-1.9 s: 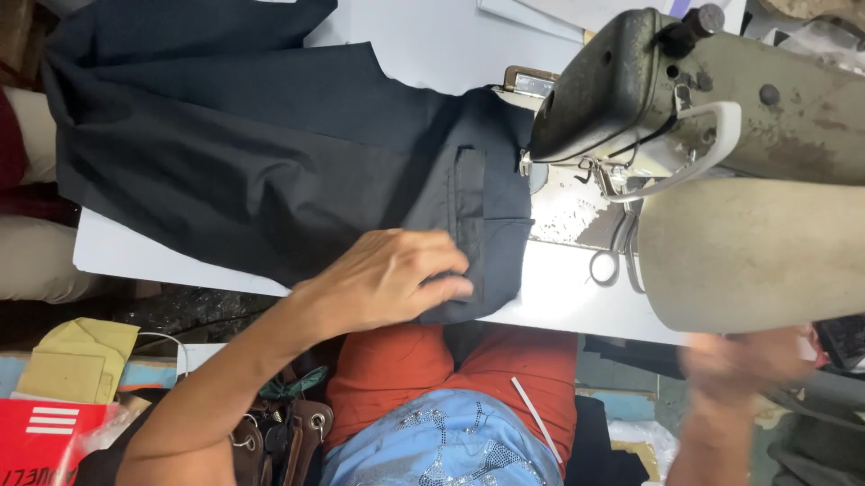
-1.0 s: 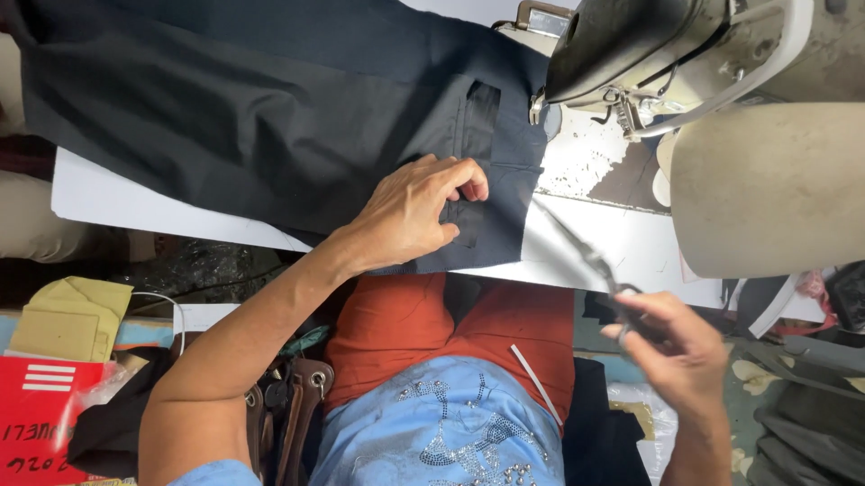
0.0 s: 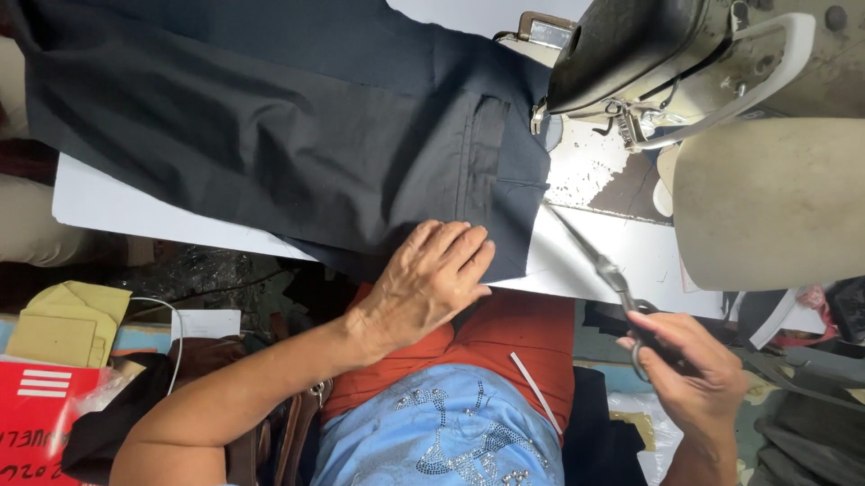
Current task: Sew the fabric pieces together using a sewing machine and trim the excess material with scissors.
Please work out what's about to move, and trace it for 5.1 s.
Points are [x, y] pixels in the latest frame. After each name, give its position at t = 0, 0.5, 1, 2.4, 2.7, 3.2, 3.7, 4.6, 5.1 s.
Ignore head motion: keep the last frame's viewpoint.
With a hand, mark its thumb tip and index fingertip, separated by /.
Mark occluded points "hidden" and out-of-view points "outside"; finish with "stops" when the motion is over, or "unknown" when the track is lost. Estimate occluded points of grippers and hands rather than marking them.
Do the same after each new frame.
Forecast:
dark navy fabric garment: [291, 121] [262, 93] [280, 90] [242, 100] [242, 94] [235, 91] [245, 103] [239, 113] [228, 115]
large metal tailor's scissors: [610, 273] [570, 274] [539, 296] [500, 253] [476, 261] [478, 259] [475, 263] [504, 257] [511, 253]
left hand: [482, 291]/[485, 246] [388, 152]/[385, 166] [469, 201]/[452, 190] [390, 156]/[365, 197] [389, 152]/[358, 196] [389, 157]/[358, 201] [368, 217]/[340, 247] [449, 146]/[433, 145] [405, 146]/[390, 137]
right hand: [627, 341]/[634, 315] [591, 353]/[604, 315] [556, 371]/[560, 328] [505, 332]/[513, 293] [483, 326]/[492, 303] [498, 322]/[497, 303] [502, 326]/[496, 306] [526, 317]/[525, 301] [530, 317]/[531, 297]

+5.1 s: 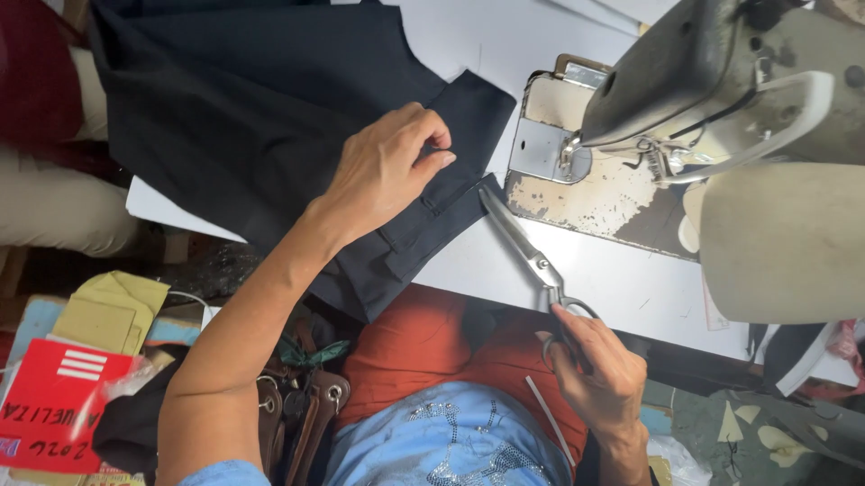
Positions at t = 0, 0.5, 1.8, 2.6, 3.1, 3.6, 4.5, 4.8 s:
dark navy fabric garment: [297, 121] [297, 135] [280, 134] [309, 153] [309, 168] [302, 166] [343, 187] [355, 180]
large metal tailor's scissors: [541, 263] [597, 269] [625, 227] [667, 245] stops
left hand: [448, 159]/[435, 150] [416, 212]/[413, 205] [370, 196]/[354, 186] [441, 265]/[428, 225] [421, 240]/[416, 217] [413, 245]/[414, 229] [567, 427]/[578, 379] [479, 288]/[504, 281]
right hand: [553, 328]/[556, 307] [594, 326]/[607, 308] [623, 296]/[627, 273] [472, 265]/[460, 251] [479, 264]/[469, 254] [478, 268]/[469, 264] [496, 266]/[478, 253] [520, 266]/[497, 246]

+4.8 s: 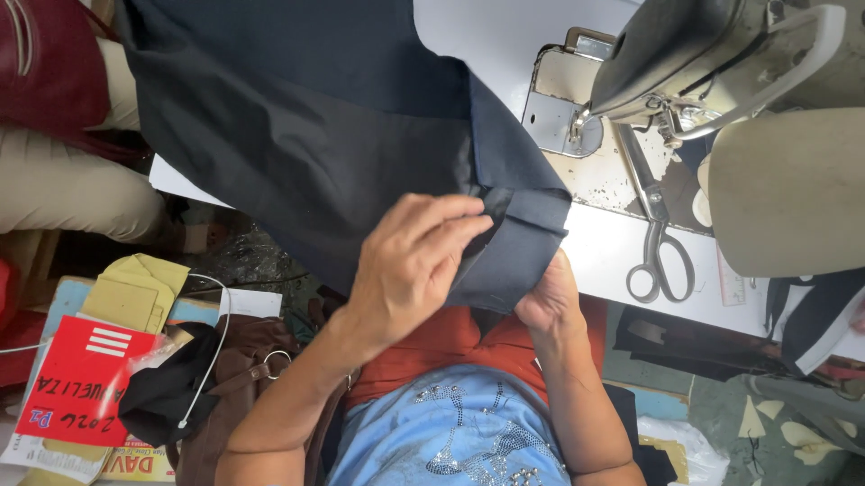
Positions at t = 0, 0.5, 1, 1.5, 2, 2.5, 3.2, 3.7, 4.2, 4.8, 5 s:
dark navy fabric garment: [351, 135] [339, 136] [349, 130] [326, 120] [317, 129] [342, 131] [367, 129] [356, 136] [338, 146] stops
left hand: [467, 233]/[491, 225] [506, 275]/[517, 154] [482, 246]/[499, 91] [481, 209]/[479, 189] [501, 236]/[514, 191] [480, 237]/[556, 144] [470, 254]/[501, 251] [507, 248]/[505, 239] [479, 202]/[493, 168] [477, 212]/[501, 174] [505, 222]/[515, 179]
right hand: [512, 225]/[491, 207] [513, 229]/[503, 201] [504, 252]/[497, 217] [491, 261]/[496, 229] [500, 255]/[507, 222] [534, 277]/[546, 262] [521, 268]/[509, 264] [518, 274]/[524, 243] [471, 238]/[485, 220] [487, 251]/[495, 220] [518, 254]/[517, 228]

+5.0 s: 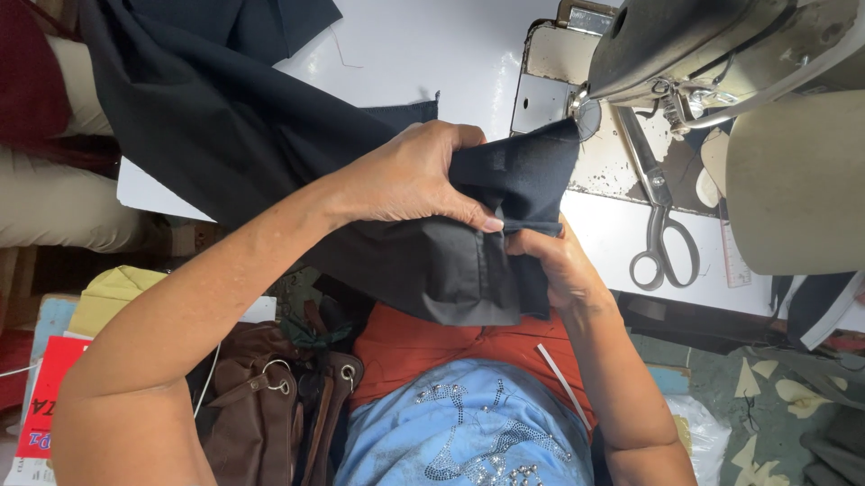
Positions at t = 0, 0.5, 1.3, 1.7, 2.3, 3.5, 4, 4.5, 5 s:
dark navy fabric garment: [311, 149] [316, 151] [325, 145] [325, 142] [329, 134] [319, 124] [324, 119] [381, 84] [359, 93]
left hand: [490, 221]/[499, 173] [505, 245]/[505, 200] [477, 230]/[485, 137] [470, 221]/[479, 132] [502, 217]/[490, 192] [496, 208]/[482, 220] [472, 215]/[468, 218] [522, 191]/[529, 193] [528, 206]/[517, 209]
right hand: [507, 245]/[504, 218] [476, 258]/[474, 214] [472, 239]/[475, 192] [470, 225]/[475, 186] [494, 204]/[487, 183] [490, 228]/[492, 202] [496, 227]/[509, 201] [671, 282]/[686, 256] [533, 223]/[537, 205]

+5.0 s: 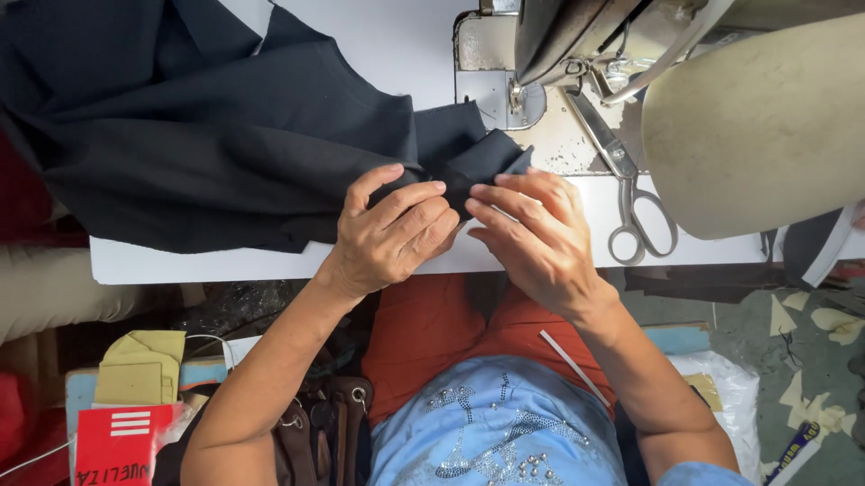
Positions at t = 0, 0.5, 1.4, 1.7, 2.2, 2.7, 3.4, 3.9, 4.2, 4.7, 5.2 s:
dark navy fabric garment: [264, 142] [255, 144] [244, 155] [256, 154] [242, 159] [223, 167] [220, 174] stops
large metal tailor's scissors: [619, 155] [619, 155] [619, 155] [619, 155] [613, 164] [528, 306] [515, 307] stops
left hand: [460, 213]/[454, 217] [438, 212]/[447, 213] [436, 220]/[437, 224] [438, 219]/[443, 224] [424, 220]/[429, 234] [414, 229]/[418, 243] [419, 239]/[421, 245] stops
right hand: [473, 226]/[469, 210] [463, 214]/[465, 207] [488, 219]/[471, 210] [622, 256]/[633, 233] [648, 251]/[653, 230] [564, 379]/[592, 372] [546, 375]/[584, 370] [543, 382]/[584, 375] [539, 382]/[583, 376] [552, 381]/[588, 375] [550, 384]/[585, 379]

